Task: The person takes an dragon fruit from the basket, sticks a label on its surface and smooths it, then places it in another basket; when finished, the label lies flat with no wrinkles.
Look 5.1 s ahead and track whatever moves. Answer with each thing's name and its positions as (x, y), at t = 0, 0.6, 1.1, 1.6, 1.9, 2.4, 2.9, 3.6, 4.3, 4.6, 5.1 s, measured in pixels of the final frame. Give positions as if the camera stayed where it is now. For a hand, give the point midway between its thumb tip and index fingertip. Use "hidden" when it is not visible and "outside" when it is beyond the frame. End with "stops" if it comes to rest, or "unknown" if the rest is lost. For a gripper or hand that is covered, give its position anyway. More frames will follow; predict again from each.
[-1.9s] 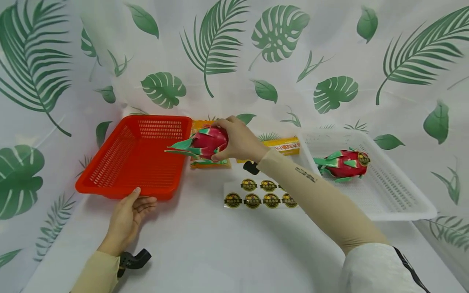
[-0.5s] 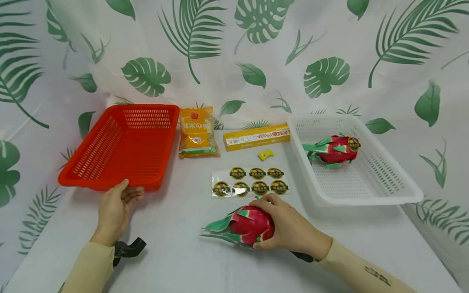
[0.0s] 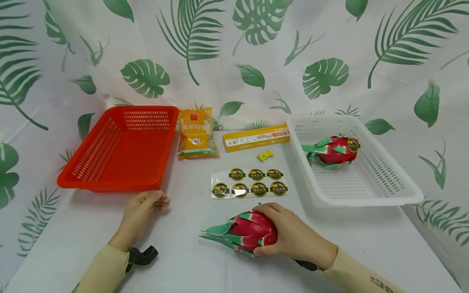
round gold and black label: (237, 174) (237, 174) (237, 174) (239, 173) (239, 171) (237, 173) (235, 175) (235, 175) (248, 178) (251, 185) (254, 199)
left hand: (174, 194) (212, 178) (232, 172) (238, 175) (238, 173) (237, 175) (236, 177) (235, 176) (234, 174) (243, 176) (254, 200)
right hand: (259, 229) (260, 229) (260, 227) (264, 192) (257, 179) (247, 170) (244, 172) (245, 172) (255, 185) (258, 187) (263, 194)

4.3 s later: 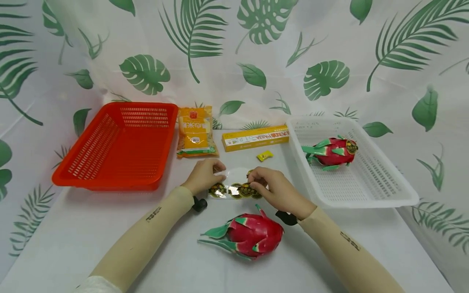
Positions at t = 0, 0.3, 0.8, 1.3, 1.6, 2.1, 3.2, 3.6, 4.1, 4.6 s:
round gold and black label: (251, 179) (254, 186) (256, 199) (268, 216) (268, 226) (268, 227) (268, 228) (270, 228) (267, 229) (266, 229)
left hand: (234, 173) (243, 176) (256, 201) (265, 218) (264, 228) (261, 228) (262, 218) (260, 217) (262, 226) (260, 229)
right hand: (257, 186) (260, 187) (265, 195) (284, 214) (282, 221) (282, 220) (274, 213) (277, 213) (279, 223) (280, 227)

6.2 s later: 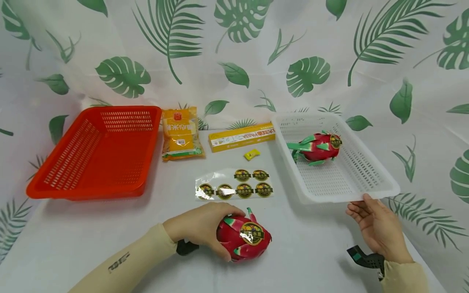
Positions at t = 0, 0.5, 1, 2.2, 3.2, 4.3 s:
red dragon fruit: (241, 238) (250, 218) (281, 180) (336, 163) (341, 174) (340, 174)
round gold and black label: (251, 233) (261, 212) (291, 170) (349, 157) (356, 172) (354, 166)
left hand: (247, 235) (257, 217) (288, 180) (339, 164) (349, 180) (346, 180)

